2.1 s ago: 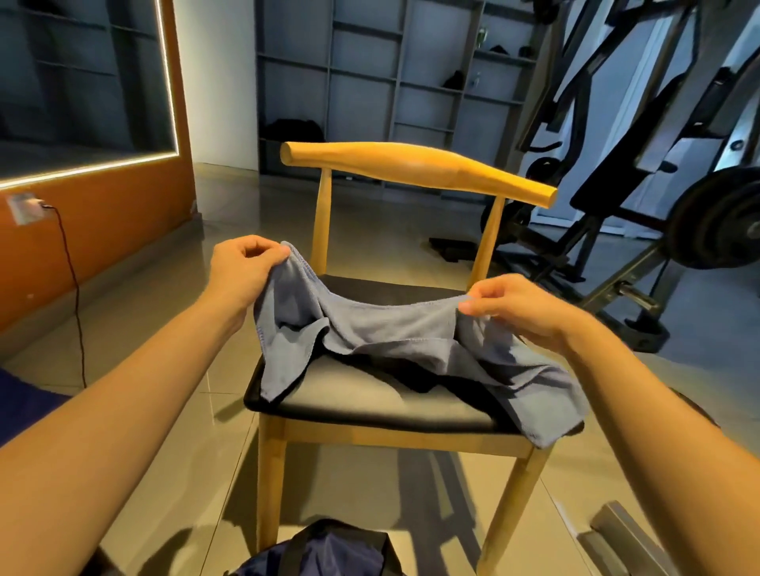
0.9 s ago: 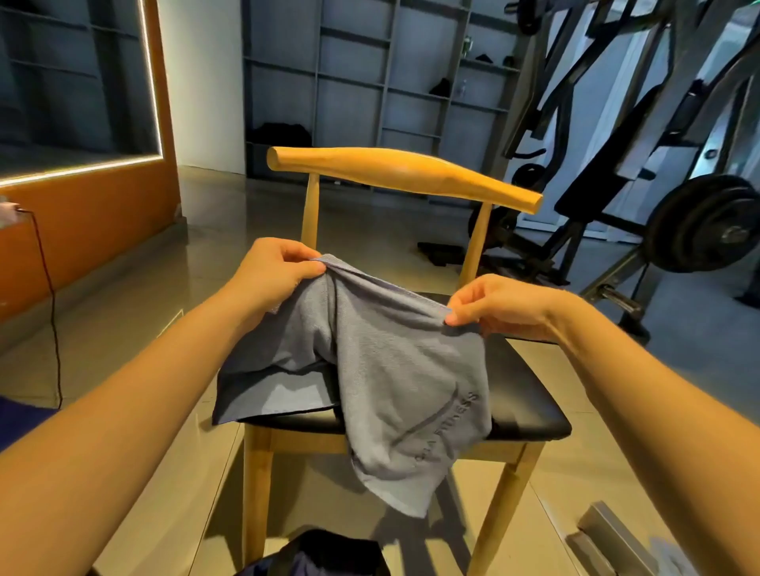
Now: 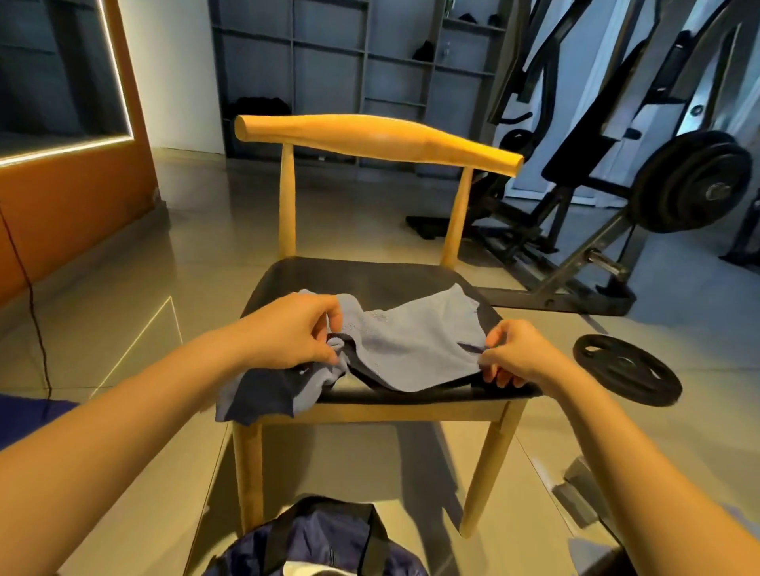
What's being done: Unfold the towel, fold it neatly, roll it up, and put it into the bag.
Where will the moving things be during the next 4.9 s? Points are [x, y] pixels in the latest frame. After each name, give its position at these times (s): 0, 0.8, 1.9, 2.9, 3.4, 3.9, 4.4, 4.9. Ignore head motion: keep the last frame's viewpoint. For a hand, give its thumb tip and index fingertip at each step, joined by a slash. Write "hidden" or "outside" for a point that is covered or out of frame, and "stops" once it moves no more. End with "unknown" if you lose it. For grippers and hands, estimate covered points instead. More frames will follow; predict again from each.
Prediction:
blue-grey towel: [374, 347] [351, 333] [382, 339] [389, 340] [420, 348] [425, 355] [439, 371] [433, 364]
left hand: [342, 355]/[336, 334] [292, 240]/[292, 251] [402, 271]/[402, 268] [401, 284]/[396, 282] [363, 353]/[359, 356] [387, 287]/[393, 290] [421, 360]/[422, 362] [420, 373]/[417, 374]
right hand: [482, 359]/[487, 366] [484, 272]/[480, 284] [415, 262]/[400, 268] [429, 263]/[415, 264] [515, 312]/[517, 310] [509, 352]/[499, 359] [515, 373]/[500, 383] [470, 363]/[487, 375]

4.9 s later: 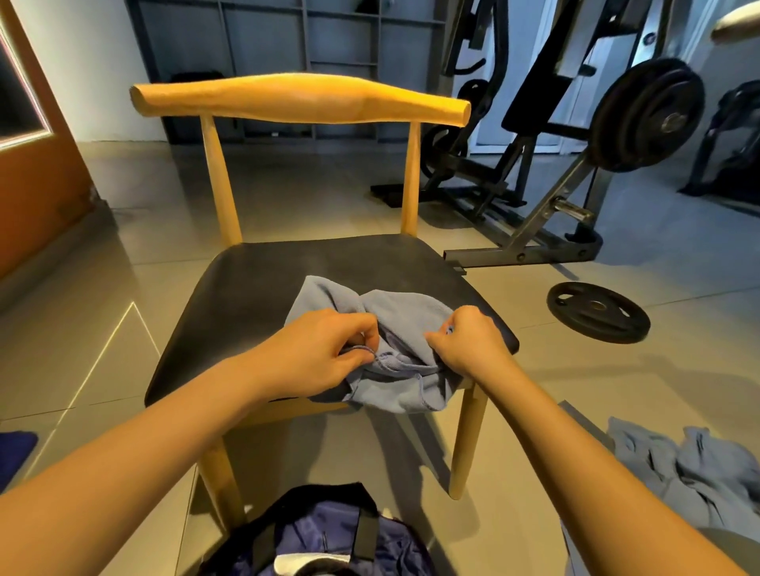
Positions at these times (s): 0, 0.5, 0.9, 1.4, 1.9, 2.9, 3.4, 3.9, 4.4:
blue-grey towel: [392, 342] [380, 355] [411, 372] [409, 375] [364, 329] [342, 351] [359, 347] [354, 304] [324, 311]
left hand: [375, 355]/[372, 356] [367, 317]/[365, 318] [399, 342]/[394, 345] [401, 345]/[398, 346] [340, 247]/[311, 247] [323, 224]/[302, 207] [331, 228]/[318, 232] [216, 189]/[220, 206] [190, 181]/[194, 190]
right hand: [434, 334]/[451, 344] [407, 350]/[403, 350] [468, 334]/[470, 353] [452, 312]/[460, 321] [340, 204]/[355, 228] [314, 199]/[323, 230] [325, 213]/[336, 240] [491, 146]/[472, 185] [445, 230]/[440, 227]

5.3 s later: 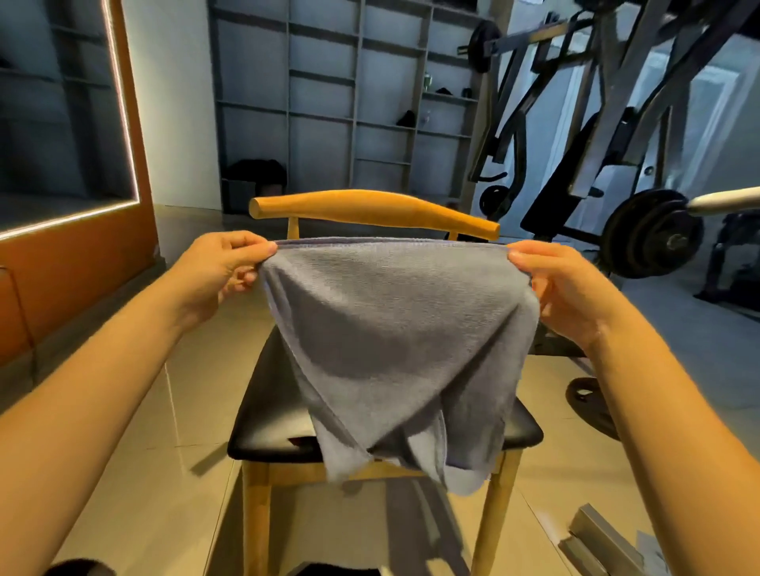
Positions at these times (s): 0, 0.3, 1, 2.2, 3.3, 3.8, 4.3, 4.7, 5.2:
blue-grey towel: [401, 350] [393, 367] [375, 397] [388, 386] [387, 388] [388, 388] [385, 387] [379, 391] [376, 409]
left hand: [275, 245]/[282, 257] [286, 233]/[294, 243] [303, 323]/[293, 322] [360, 378]/[347, 385] [365, 425]/[355, 429] [374, 420]/[358, 432] [293, 383]/[310, 386] [270, 400]/[287, 401] [291, 441]/[269, 459]
right hand: [506, 259]/[490, 258] [494, 249]/[488, 253] [434, 322]/[432, 327] [474, 446]/[483, 457] [456, 442]/[469, 461] [453, 464]/[450, 469] [474, 447]/[469, 450] [484, 441]/[481, 448] [488, 467]/[487, 474]

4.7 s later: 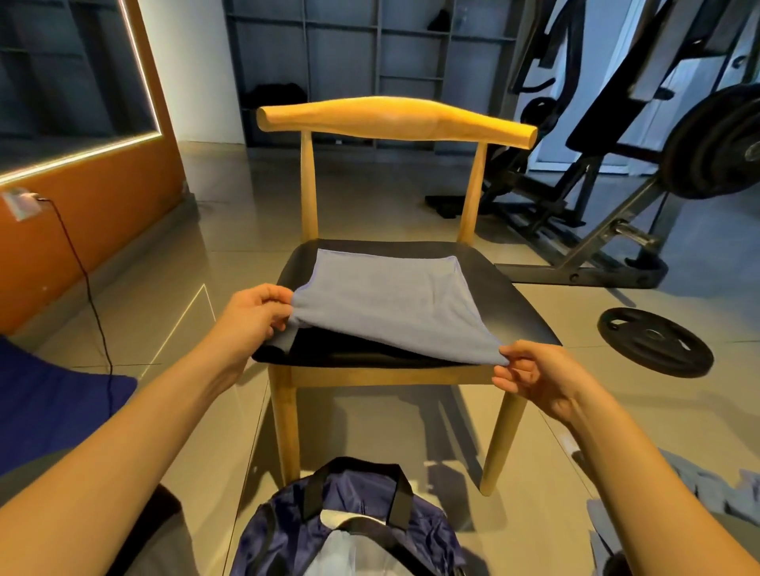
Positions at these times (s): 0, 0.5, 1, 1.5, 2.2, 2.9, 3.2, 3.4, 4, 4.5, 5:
blue-grey towel: [392, 303] [389, 321] [387, 319] [385, 324] [391, 333] [397, 299] [388, 290] [387, 286] [389, 287] [386, 280] [400, 301]
left hand: [284, 309]/[300, 309] [308, 349]/[288, 363] [361, 299]/[334, 292] [362, 303]/[341, 278] [333, 264]/[323, 261] [362, 259]/[357, 255] [361, 310]/[356, 282] [358, 342]/[358, 306] [317, 324]/[324, 325] [314, 280]/[323, 283] [291, 262]/[292, 283]
right hand: [498, 353]/[495, 360] [501, 378]/[500, 384] [469, 318]/[479, 319] [444, 268]/[455, 267] [446, 258]/[450, 264] [451, 256]/[455, 260] [448, 301]/[448, 286] [448, 314]/[449, 290] [472, 341]/[466, 323] [475, 325]/[471, 325] [496, 289]/[497, 298]

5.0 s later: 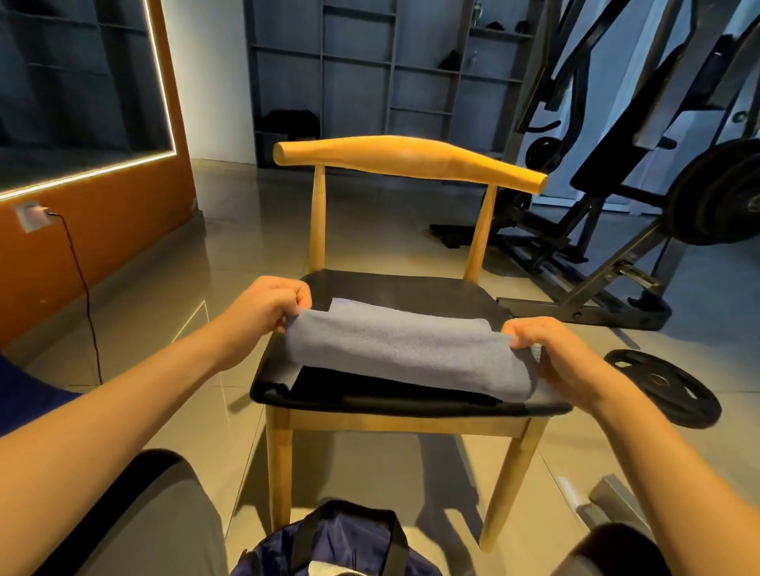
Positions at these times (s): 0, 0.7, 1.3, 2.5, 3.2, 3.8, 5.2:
blue-grey towel: [410, 350] [412, 355] [411, 351] [399, 330] [396, 328] [392, 333] [387, 338]
left hand: [299, 305]/[299, 325] [336, 308]/[334, 314] [353, 313]/[329, 314] [402, 392]/[399, 368] [379, 353]/[377, 361] [358, 348]/[344, 367] [342, 341]/[337, 359]
right hand: [508, 344]/[509, 352] [481, 327]/[484, 339] [473, 321]/[486, 322] [455, 351]/[467, 351] [430, 374]/[427, 360] [423, 356]/[441, 375] [432, 353]/[440, 381]

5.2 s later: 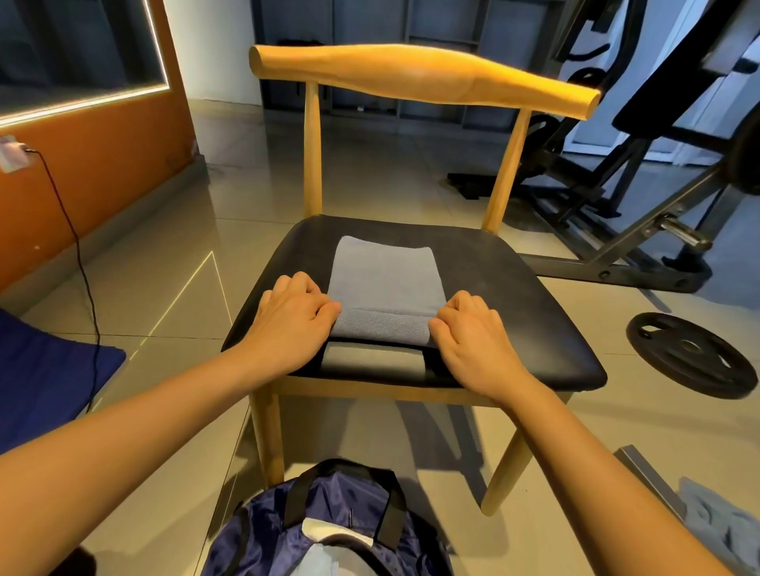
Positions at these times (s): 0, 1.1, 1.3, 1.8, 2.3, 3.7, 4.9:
blue-grey towel: [385, 295] [386, 305] [387, 305] [389, 308] [394, 304] [400, 285] [393, 302]
left hand: [331, 296]/[325, 318] [342, 295]/[323, 308] [348, 314]/[336, 309] [345, 295]/[338, 307] [355, 298]/[354, 290] [382, 265]/[387, 269] [396, 284]/[373, 294]
right hand: [437, 314]/[446, 347] [428, 317]/[439, 333] [426, 320]/[435, 324] [431, 312]/[443, 340] [430, 300]/[443, 311] [422, 287]/[419, 277] [435, 286]/[426, 296]

